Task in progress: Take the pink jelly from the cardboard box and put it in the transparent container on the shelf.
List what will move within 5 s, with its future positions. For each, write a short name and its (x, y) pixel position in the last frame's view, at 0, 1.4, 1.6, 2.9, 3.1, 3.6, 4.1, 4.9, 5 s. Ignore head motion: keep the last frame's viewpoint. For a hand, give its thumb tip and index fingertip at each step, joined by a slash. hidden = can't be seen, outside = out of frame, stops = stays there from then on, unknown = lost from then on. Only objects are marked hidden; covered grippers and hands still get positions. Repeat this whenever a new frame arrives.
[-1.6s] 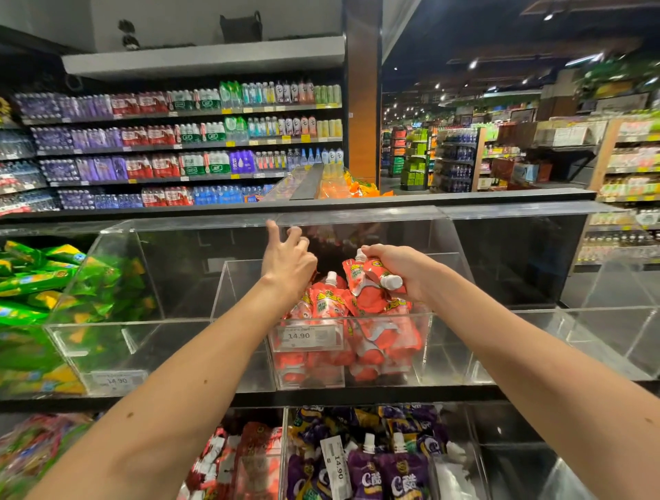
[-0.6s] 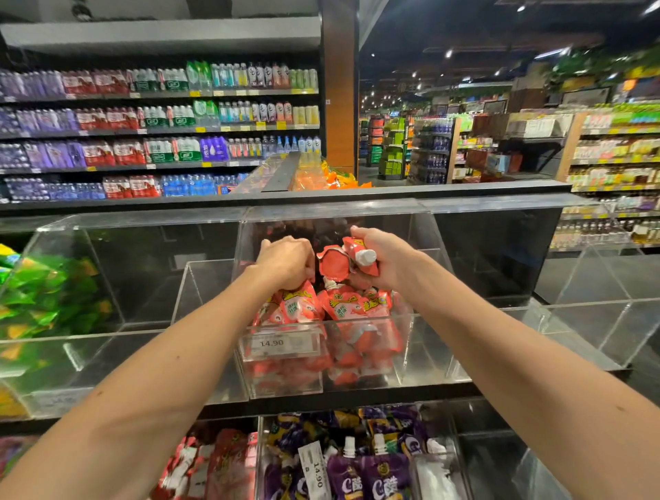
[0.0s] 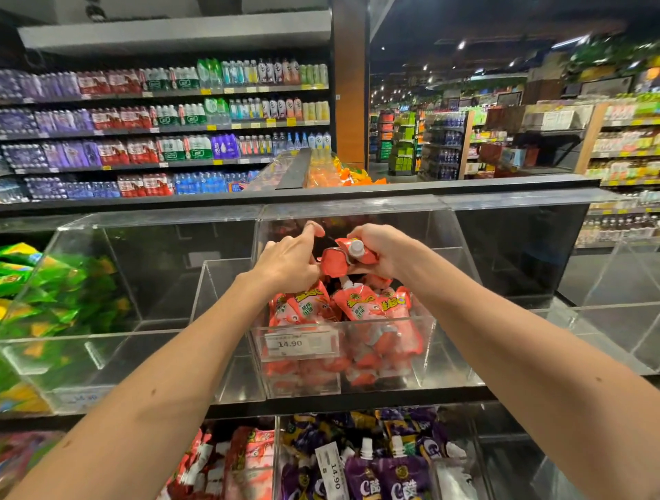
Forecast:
pink jelly pouch: (359, 252) (360, 255) (365, 260) (379, 275) stops
left hand: (318, 264)/(324, 233) (340, 256)/(337, 251) (339, 258)/(333, 248) outside outside outside outside outside outside
right hand: (349, 241)/(348, 243) (377, 255)/(365, 231) (383, 270)/(371, 236) outside outside unknown

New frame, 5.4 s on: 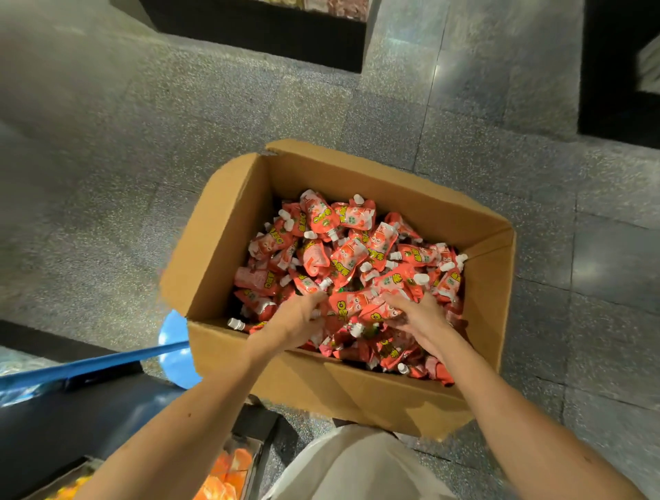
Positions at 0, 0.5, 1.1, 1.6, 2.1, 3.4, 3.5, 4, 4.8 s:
pink jelly pouch: (328, 325) (180, 279) hidden hidden hidden hidden hidden hidden hidden
pink jelly pouch: (384, 304) (283, 292) hidden hidden hidden hidden hidden hidden hidden
left hand: (321, 320)/(326, 296) (187, 328)/(173, 314) unknown
right hand: (376, 297)/(399, 286) (279, 277)/(282, 289) unknown

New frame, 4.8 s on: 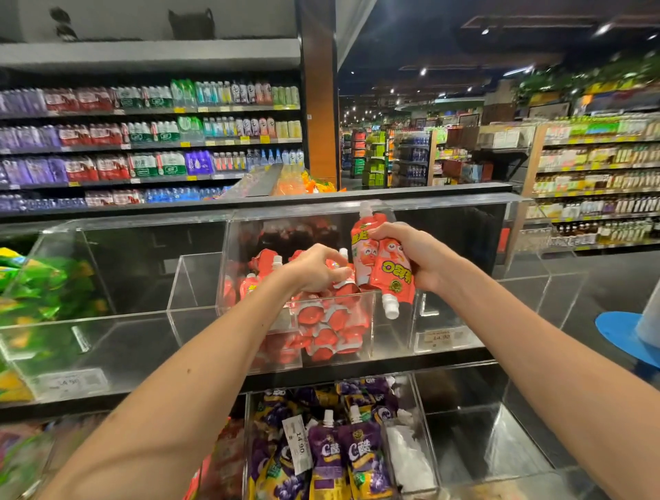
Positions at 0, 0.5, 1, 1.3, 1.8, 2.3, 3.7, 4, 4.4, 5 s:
pink jelly pouch: (343, 281) (352, 291) stops
pink jelly pouch: (393, 271) (396, 270) (320, 268) (298, 267) (307, 249) (319, 242) (332, 256) (337, 253) (343, 240) (343, 216)
pink jelly pouch: (367, 242) (372, 242) (294, 239) (275, 238) (328, 210) (373, 242) (378, 283) stops
left hand: (352, 270)/(350, 266) (345, 277)/(350, 269) (337, 266)/(311, 231) (302, 252)/(295, 248) (298, 233)/(305, 226) (317, 229)/(318, 215) (335, 243)/(333, 231) (337, 231)/(331, 236) (327, 224)/(333, 237) (336, 199)/(337, 200)
right hand: (367, 238)/(372, 237) (370, 238)/(376, 237) (314, 213)/(304, 243) (301, 293)/(297, 253) (351, 201)/(353, 204) (371, 219)/(362, 204) (357, 242)/(355, 242) (341, 248)/(345, 233) (352, 231)/(348, 230) (350, 209)/(347, 197)

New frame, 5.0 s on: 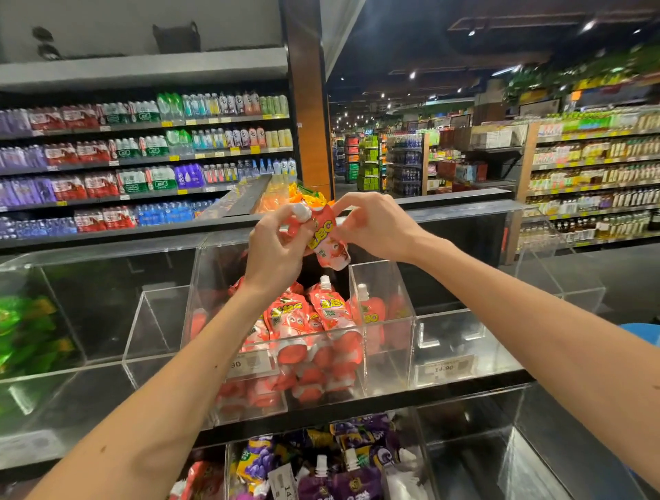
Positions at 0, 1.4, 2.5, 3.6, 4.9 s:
pink jelly pouch: (325, 239) (319, 302) hidden hidden hidden
left hand: (315, 221)/(316, 222) (336, 286)/(347, 288) outside outside outside
right hand: (333, 231)/(329, 217) (331, 251)/(363, 273) outside unknown

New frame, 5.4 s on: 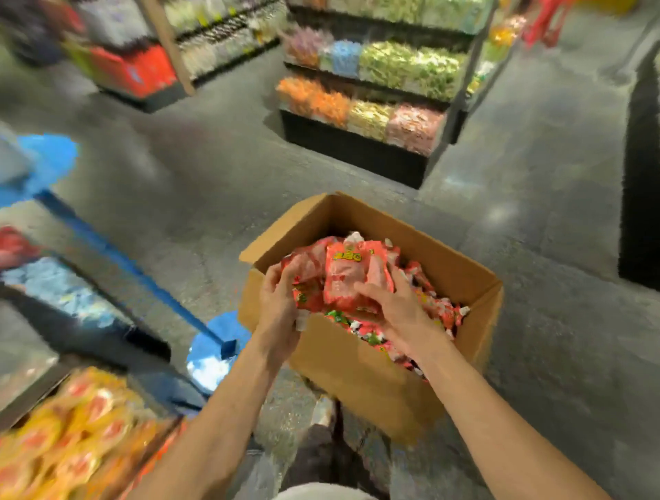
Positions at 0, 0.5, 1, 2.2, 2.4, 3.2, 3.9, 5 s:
pink jelly pouch: (306, 292) outside hidden hidden hidden hidden hidden outside
pink jelly pouch: (309, 260) outside hidden hidden hidden hidden hidden hidden
pink jelly pouch: (373, 263) outside hidden hidden hidden hidden hidden hidden
pink jelly pouch: (348, 273) outside hidden hidden hidden hidden hidden hidden
left hand: (299, 260)/(303, 264) outside unknown
right hand: (353, 289)/(365, 257) outside unknown

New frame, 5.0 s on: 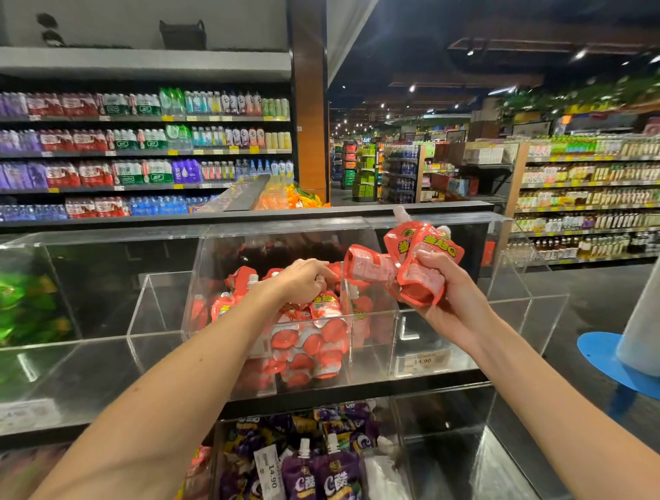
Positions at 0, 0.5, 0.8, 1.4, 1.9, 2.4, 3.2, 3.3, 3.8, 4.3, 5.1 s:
pink jelly pouch: (323, 299) (277, 316) (277, 316) (277, 316) (277, 316) (277, 316) hidden hidden hidden hidden hidden
pink jelly pouch: (368, 265) (305, 259) (253, 254) (240, 261) (239, 263) hidden hidden hidden hidden hidden hidden
pink jelly pouch: (404, 240) (344, 232) (341, 226) (334, 247) (291, 266) (237, 240) (228, 285) (231, 282) (219, 287) hidden hidden
pink jelly pouch: (426, 268) (363, 255) (353, 249) (319, 257) (305, 262) (274, 249) (258, 292) (257, 294) (249, 300) hidden hidden
left hand: (321, 282)/(337, 282) (314, 292)/(310, 234) (264, 268)/(244, 247) (240, 264)/(217, 260) (236, 269)/(223, 242) (250, 248)/(235, 240) (210, 277)/(218, 267) (213, 278)/(219, 261) (222, 305)/(229, 295) outside outside
right hand: (415, 256)/(402, 248) (350, 241)/(341, 237) (330, 251)/(338, 246) (311, 278)/(331, 250) (289, 278)/(305, 256) (259, 246)/(254, 241) (239, 290)/(275, 276) (241, 292)/(272, 281) (254, 300)/(271, 291) outside outside

